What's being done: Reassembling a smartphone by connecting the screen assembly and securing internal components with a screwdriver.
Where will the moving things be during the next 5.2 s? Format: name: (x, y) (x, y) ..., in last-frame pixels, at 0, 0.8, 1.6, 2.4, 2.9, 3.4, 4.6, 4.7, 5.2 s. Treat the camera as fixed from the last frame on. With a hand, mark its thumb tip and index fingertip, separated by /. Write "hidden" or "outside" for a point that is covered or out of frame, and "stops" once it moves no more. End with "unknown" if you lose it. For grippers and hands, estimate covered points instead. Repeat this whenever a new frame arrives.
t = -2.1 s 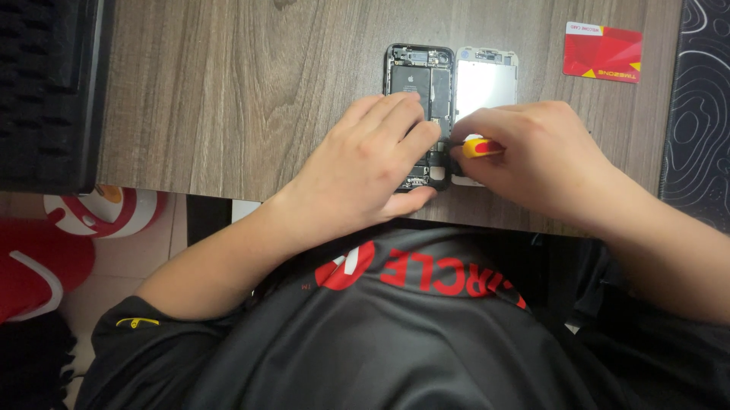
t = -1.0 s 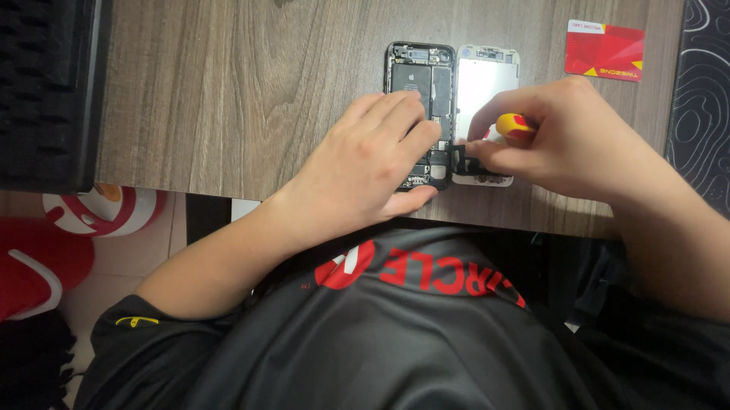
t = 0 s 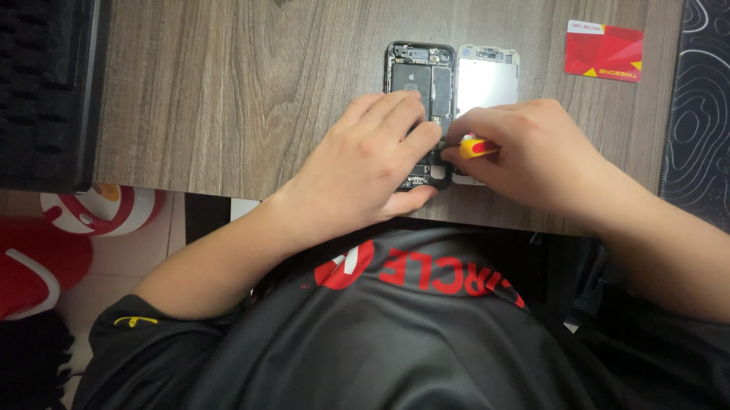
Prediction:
yellow and red screwdriver: (481, 148) (477, 144) (471, 146) (469, 157) (473, 149) (470, 153) (467, 162) (467, 165) (496, 175)
left hand: (434, 191)/(423, 142) (425, 162)/(398, 129) (408, 159)/(402, 140) (432, 196)/(400, 142) (432, 195)/(398, 146) stops
right hand: (449, 153)/(459, 146) (468, 151)/(456, 144) (466, 148)/(452, 144) (477, 147)/(451, 144) (468, 142)/(451, 141) (468, 150)/(456, 147) (468, 150)/(460, 152) (473, 152)/(463, 157) (502, 174)/(448, 150)

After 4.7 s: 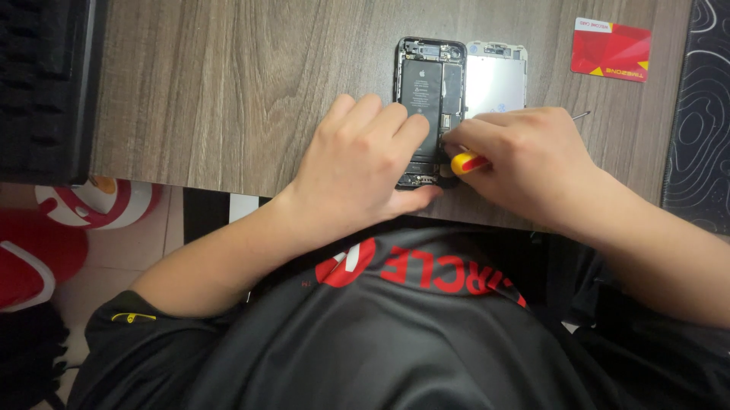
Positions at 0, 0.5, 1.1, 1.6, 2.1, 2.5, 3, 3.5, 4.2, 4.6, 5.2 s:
yellow and red screwdriver: (471, 163) (500, 174) (491, 162) (483, 155) (483, 178) (467, 205) (477, 191) (507, 163) (488, 173) (506, 170) (547, 116)
left hand: (434, 196)/(403, 146) (436, 193)/(403, 147) (439, 191)/(403, 162) (439, 191)/(406, 160) (440, 190)/(406, 159) (439, 191)/(407, 158) (438, 186)/(409, 155) (438, 185)/(405, 158) stops
right hand: (477, 150)/(467, 155) (506, 173)/(452, 147) (479, 158)/(455, 147) (469, 150)/(461, 146) (480, 169)/(457, 147) (477, 195)/(455, 141) (476, 189)/(456, 138) (510, 167)/(454, 139) (494, 170)/(459, 134) (519, 166)/(459, 143) (511, 131)/(490, 103)

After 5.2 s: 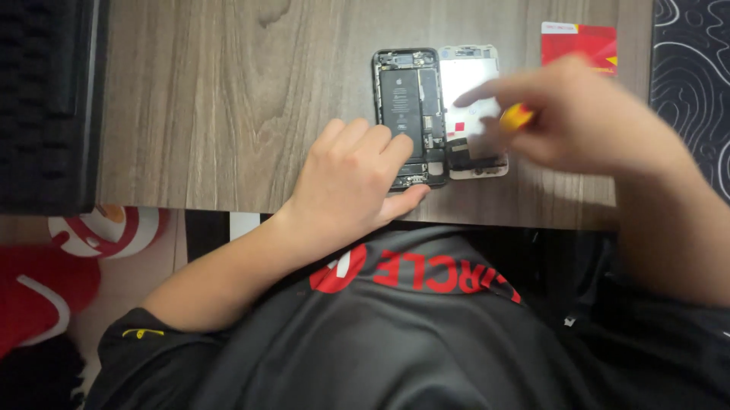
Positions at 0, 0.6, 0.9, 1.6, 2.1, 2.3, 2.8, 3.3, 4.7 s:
yellow and red screwdriver: (519, 116) (522, 61) (518, 62) (508, 42) (511, 35) (525, 28) (528, 54) (523, 59) (520, 74)
left hand: (425, 188)/(388, 167) (425, 186)/(407, 132) (434, 209)/(438, 171) (442, 222)/(447, 179) (438, 221)/(450, 179) (436, 219)/(451, 178) (438, 226)/(441, 176) (440, 222)/(440, 180) (440, 224)/(435, 186)
right hand: (487, 133)/(465, 108) (509, 73)/(499, 47) (506, 74)/(497, 51) (503, 64)/(500, 58) (505, 60)/(519, 62) (506, 47)/(494, 32) (496, 75)/(481, 45) (502, 74)/(479, 66) (488, 81)/(484, 91)

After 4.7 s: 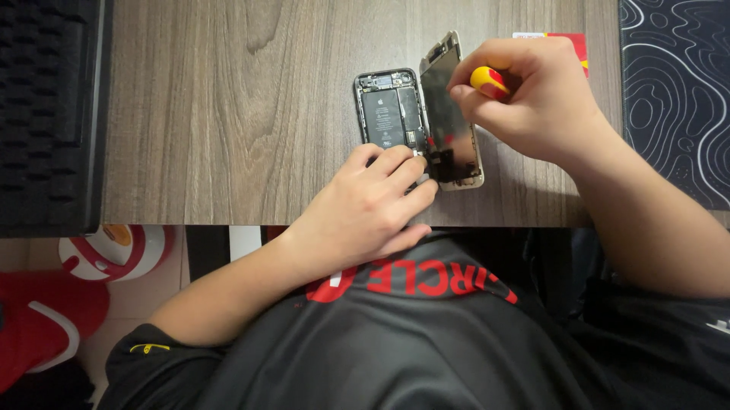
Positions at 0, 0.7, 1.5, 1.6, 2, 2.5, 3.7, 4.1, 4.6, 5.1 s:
black smartphone body: (391, 130) (392, 129) (394, 130) (394, 131) (394, 131) (393, 134) (411, 131) (407, 129) (400, 135) (405, 137)
white phone screen assembly: (451, 116) (452, 115) (445, 116) (444, 116) (442, 116) (419, 123) (414, 127) (409, 125) (402, 132) (407, 133)
yellow and red screwdriver: (490, 82) (494, 82) (486, 88) (484, 90) (483, 93) (463, 112) (433, 149) (419, 154) (421, 157) (424, 171)
left hand: (428, 228)/(419, 191) (429, 230)/(420, 191) (427, 229)/(423, 189) (427, 229)/(422, 190) (428, 229)/(420, 190) (412, 191)/(398, 181) (398, 180)/(405, 176) (403, 181)/(408, 175) (381, 165)/(384, 159) (352, 108)/(336, 102)
right hand: (462, 90)/(459, 100) (463, 90)/(463, 101) (449, 99)/(441, 94) (447, 99)/(440, 94) (448, 101)/(442, 101) (430, 123)/(405, 96) (411, 193)/(409, 102) (393, 192)/(408, 95) (399, 193)/(412, 105) (399, 194)/(410, 104)

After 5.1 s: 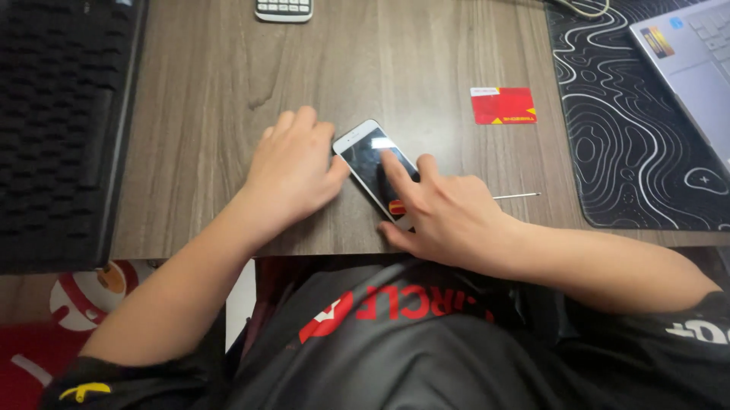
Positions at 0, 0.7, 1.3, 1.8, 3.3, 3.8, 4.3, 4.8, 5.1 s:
black smartphone body: (383, 179) (384, 185) (391, 180) (399, 192) (405, 190) (401, 193) (400, 194) (392, 193) (389, 192)
white phone screen assembly: (384, 175) (386, 180) (398, 175) (407, 187) (406, 184) (403, 187) (402, 190) (394, 189) (392, 187)
yellow and red screwdriver: (401, 207) (416, 205) (434, 214) (459, 226) (519, 215) (510, 216) (510, 219) (507, 224) (505, 223)
left hand: (337, 156)/(323, 152) (344, 154)/(340, 159) (390, 202)/(393, 143) (422, 243)/(411, 153) (401, 245)/(396, 137) (398, 242)/(391, 139) (398, 245)/(393, 141) (399, 245)/(390, 139) (397, 241)/(389, 135)
right hand: (381, 229)/(385, 151) (398, 227)/(400, 146) (410, 234)/(404, 147) (431, 250)/(413, 152) (475, 220)/(477, 154) (465, 231)/(474, 163) (459, 233)/(476, 167) (462, 257)/(469, 175) (458, 259)/(464, 176)

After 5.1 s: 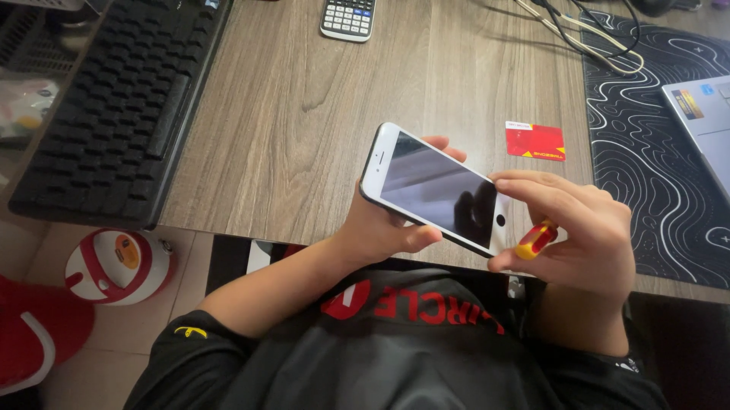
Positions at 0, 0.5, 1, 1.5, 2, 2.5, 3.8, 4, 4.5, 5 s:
black smartphone body: (432, 196) (431, 223) (451, 238) (444, 120) (465, 81) (450, 107) (448, 127) (449, 131) (454, 107) (468, 135)
white phone screen assembly: (436, 191) (435, 223) (453, 244) (445, 120) (461, 99) (448, 120) (447, 131) (448, 134) (454, 118) (467, 138)
yellow and red screwdriver: (537, 239) (591, 222) (595, 207) (567, 108) (591, 123) (560, 146) (535, 161) (533, 165) (580, 139) (527, 183)
left hand: (438, 238)/(439, 145) (439, 279)/(423, 181) (460, 290)/(457, 214) (417, 141)/(417, 111) (448, 103)/(456, 90) (439, 123)/(443, 114) (446, 136)/(459, 123) (446, 137)/(458, 125) (445, 121)/(451, 108) (450, 134)/(457, 125)
right hand: (488, 267)/(503, 192) (547, 224)/(553, 153) (545, 192)/(512, 206) (526, 90)/(505, 109) (549, 92)/(531, 86) (525, 118)/(515, 107) (500, 125)/(498, 119) (500, 128)/(499, 123) (526, 109)/(516, 101) (489, 145)/(492, 129)

